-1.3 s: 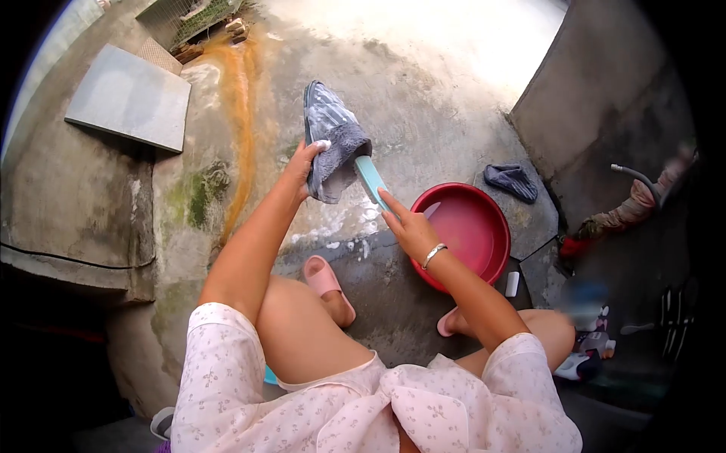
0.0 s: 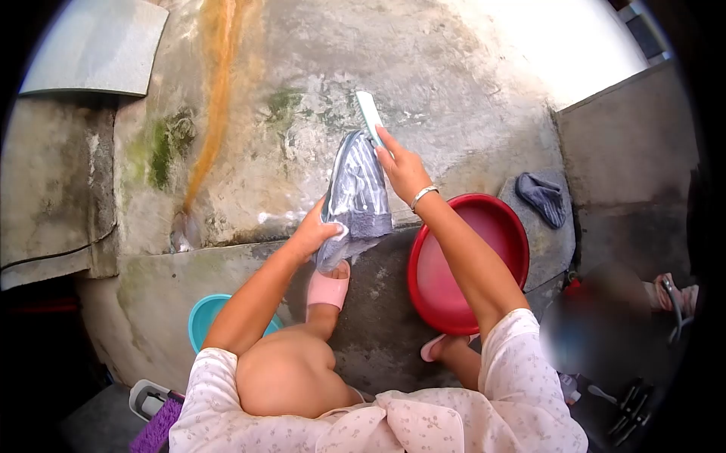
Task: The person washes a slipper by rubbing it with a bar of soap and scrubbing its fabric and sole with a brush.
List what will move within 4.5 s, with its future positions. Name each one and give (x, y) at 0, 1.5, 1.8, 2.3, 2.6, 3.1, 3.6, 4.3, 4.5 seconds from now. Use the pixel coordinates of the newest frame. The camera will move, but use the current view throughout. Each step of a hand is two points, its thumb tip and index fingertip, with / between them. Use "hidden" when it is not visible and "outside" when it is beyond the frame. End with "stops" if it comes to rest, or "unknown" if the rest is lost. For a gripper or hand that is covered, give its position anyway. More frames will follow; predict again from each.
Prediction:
gray striped fabric slipper: (357, 195) (309, 181) (331, 188) (343, 201) (370, 215) (372, 232) (372, 232) (363, 221) (351, 213)
light blue scrub brush: (373, 127) (347, 189) (363, 170) (392, 160) (467, 206) (492, 250) (467, 171) (474, 246) (469, 233)
left hand: (337, 227)/(339, 191) (300, 183)/(320, 171) (321, 191)/(338, 182) (325, 202)/(356, 199) (366, 219)/(374, 215) (343, 174)/(374, 180) (420, 170)/(414, 140) (369, 216)/(340, 205) (340, 201)/(347, 201)
right hand: (379, 150)/(378, 128) (355, 222)/(351, 196) (360, 192)/(361, 166) (388, 181)/(396, 155) (443, 226)/(445, 218) (471, 255)/(475, 243) (450, 190)/(448, 167) (462, 259)/(463, 248) (459, 245)/(460, 238)

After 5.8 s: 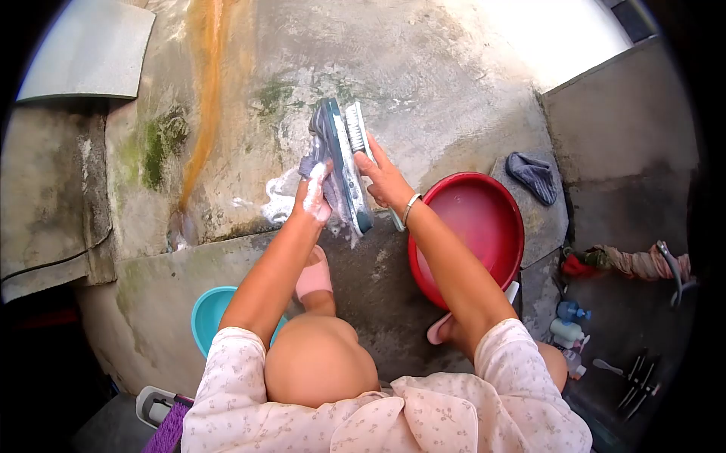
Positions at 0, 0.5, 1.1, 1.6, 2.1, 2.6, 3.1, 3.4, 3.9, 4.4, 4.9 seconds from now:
gray striped fabric slipper: (337, 165) (373, 255) (356, 321) (353, 283) (352, 289) (342, 282) (347, 283) (340, 277) (348, 281) (375, 285) (350, 277)
light blue scrub brush: (364, 147) (413, 187) (373, 278) (359, 245) (360, 242) (352, 253) (361, 249) (357, 251) (382, 278) (398, 290) (376, 294)
left hand: (330, 159)/(338, 152) (390, 203)/(309, 100) (305, 209)/(303, 210) (322, 216)/(326, 215) (339, 229)/(337, 225) (327, 221)/(317, 214) (331, 222)/(318, 214) (313, 214)/(311, 209) (302, 215)/(309, 213) (382, 277)/(352, 253) (336, 256)/(330, 244)
right hand: (353, 160)/(365, 141) (349, 262)/(433, 156) (336, 326)/(385, 256) (363, 263)/(363, 234) (360, 257)/(363, 232) (354, 271)/(355, 247) (364, 265)/(366, 243) (360, 267)/(360, 242) (359, 317)/(385, 254) (376, 311)/(399, 263) (383, 315)/(384, 284)

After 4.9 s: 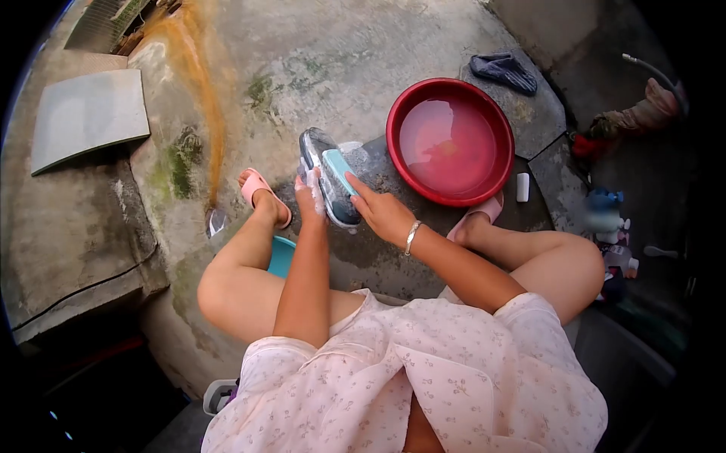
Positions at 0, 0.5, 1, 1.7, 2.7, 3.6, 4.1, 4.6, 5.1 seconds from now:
gray striped fabric slipper: (328, 178) (329, 178) (311, 170) (305, 169) (308, 157) (311, 95) (309, 91) (306, 93) (294, 91)
light blue scrub brush: (345, 179) (335, 153) (328, 160) (326, 165) (349, 159) (347, 120) (343, 117) (349, 111) (337, 116)
left hand: (315, 167)/(312, 164) (320, 171)/(313, 168) (303, 171)/(295, 168) (301, 165)/(290, 164) (301, 157)/(315, 147) (328, 99)/(318, 97) (325, 96)/(313, 93) (314, 96)/(310, 95) (306, 95)/(297, 94)
right hand: (356, 197)/(351, 170) (340, 164)/(337, 146) (338, 177)/(335, 160) (333, 179)/(329, 161) (337, 200)/(350, 142) (347, 126)/(348, 113) (340, 120)/(342, 114) (346, 111)/(347, 105) (335, 119)/(337, 109)

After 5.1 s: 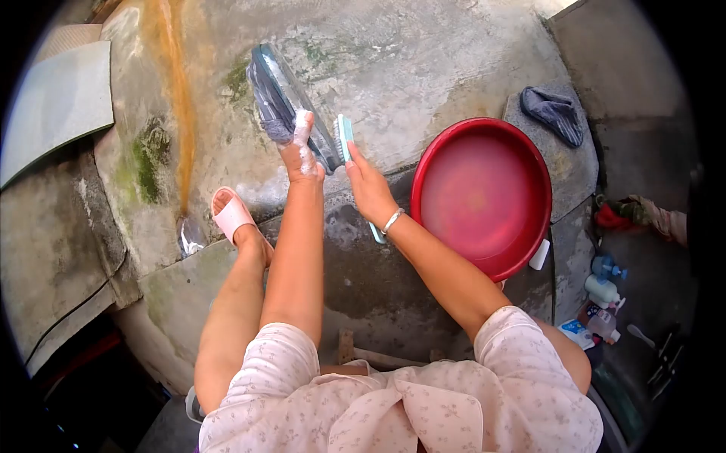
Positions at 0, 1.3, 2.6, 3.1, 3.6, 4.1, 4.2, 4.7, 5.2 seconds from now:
gray striped fabric slipper: (289, 106) (318, 143) (328, 163) (326, 165) (316, 157) (320, 156) (313, 156) (322, 158) (322, 158)
light blue scrub brush: (351, 156) (359, 165) (361, 113) (334, 108) (341, 120) (348, 120) (327, 150) (338, 128) (331, 123)
left hand: (308, 117)/(293, 109) (303, 132)/(323, 125) (324, 166)/(340, 161) (321, 165)/(338, 158) (304, 153)/(330, 140) (300, 151)/(328, 139) (292, 149)/(323, 136) (306, 151)/(328, 143) (308, 150)/(328, 140)
right hand: (348, 164)/(350, 143) (377, 172)/(368, 140) (362, 125)/(363, 105) (339, 127)/(339, 102) (345, 141)/(346, 118) (351, 139)/(352, 115) (336, 172)/(332, 141) (342, 149)/(342, 120) (336, 143)/(333, 114)

